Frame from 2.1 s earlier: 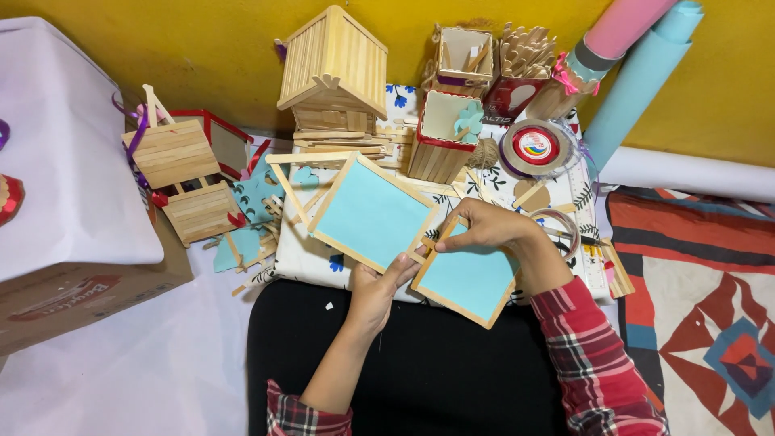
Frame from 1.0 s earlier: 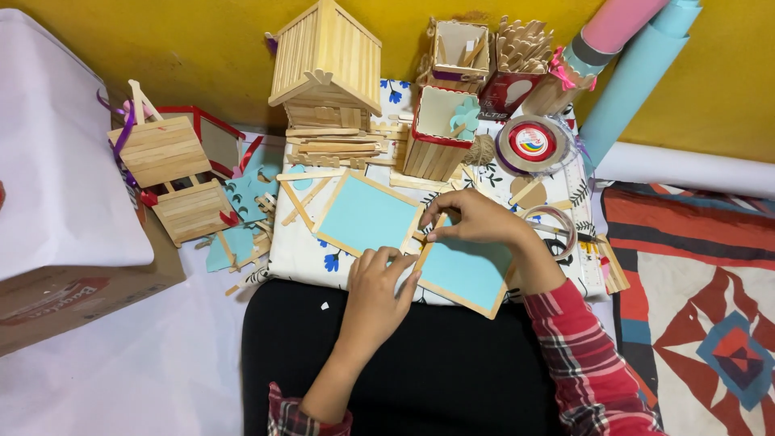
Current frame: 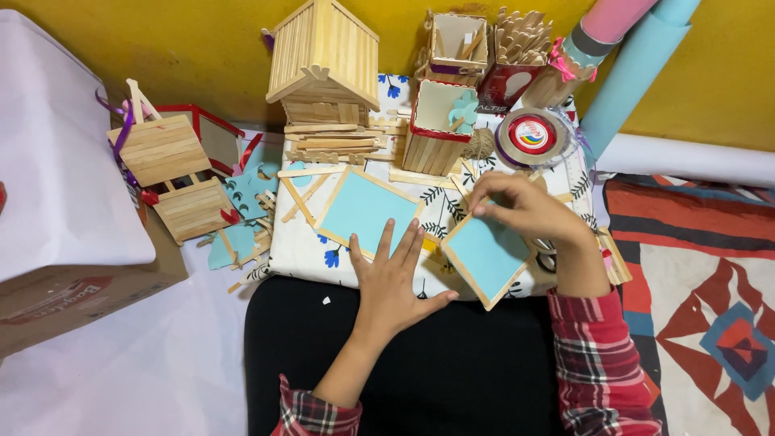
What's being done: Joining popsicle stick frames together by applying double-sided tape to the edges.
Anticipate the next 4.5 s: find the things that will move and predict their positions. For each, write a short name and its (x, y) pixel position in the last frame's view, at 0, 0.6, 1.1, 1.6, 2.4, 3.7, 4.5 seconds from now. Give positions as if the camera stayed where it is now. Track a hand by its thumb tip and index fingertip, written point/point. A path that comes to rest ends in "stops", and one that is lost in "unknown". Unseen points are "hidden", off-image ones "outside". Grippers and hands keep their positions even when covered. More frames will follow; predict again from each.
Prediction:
plain blue popsicle stick frame: (488, 252) (498, 194) (484, 201) stops
white double-sided tape roll: (548, 226) (548, 226) (548, 226) (570, 217) (474, 250) (454, 267) (439, 272)
left hand: (456, 293)/(422, 231) (433, 263)/(419, 236) (440, 251)/(428, 241) (417, 246)/(423, 244) (475, 281)/(474, 272) (468, 297)/(472, 285) (465, 299)/(463, 283)
right hand: (475, 213)/(472, 213) (546, 170)/(541, 152) (575, 179)/(574, 169) (584, 203)/(590, 196) (470, 293)/(472, 274) stops

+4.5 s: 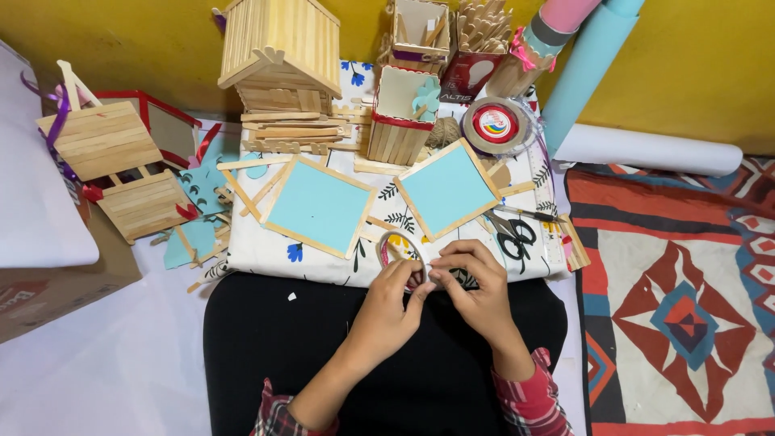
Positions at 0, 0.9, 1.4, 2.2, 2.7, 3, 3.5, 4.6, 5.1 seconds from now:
white double-sided tape roll: (401, 260) (415, 256) (423, 270) (426, 275) (430, 273) (444, 287) (489, 236) stops
black-handled scissors: (510, 230) (519, 245) (511, 286) (495, 281) (530, 248) (518, 241) hidden (521, 242) (521, 242)
left hand: (429, 287)/(427, 271) (420, 287)/(415, 261) (428, 288)/(423, 261) (432, 294)/(427, 267) (428, 292)/(416, 252) (430, 294)/(422, 257) (433, 294)/(427, 252) (370, 247)/(367, 226) (371, 247)/(366, 225)
right hand: (432, 275)/(435, 266) (532, 267)/(539, 262) (524, 328)/(535, 280) (529, 303)/(525, 273) (554, 268)/(556, 247) (520, 249)/(523, 235) (505, 223)/(502, 201) (384, 224)/(387, 225) (383, 224)/(387, 227)

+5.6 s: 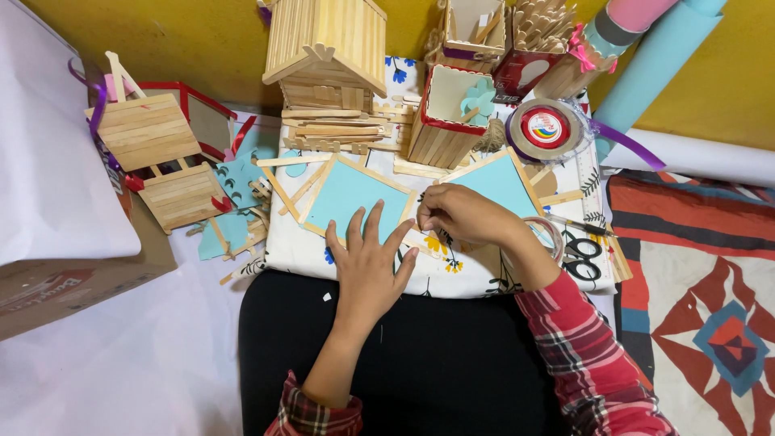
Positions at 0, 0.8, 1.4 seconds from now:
right hand: (423, 227)/(433, 228) (423, 235)/(431, 226) (443, 222)/(454, 212)

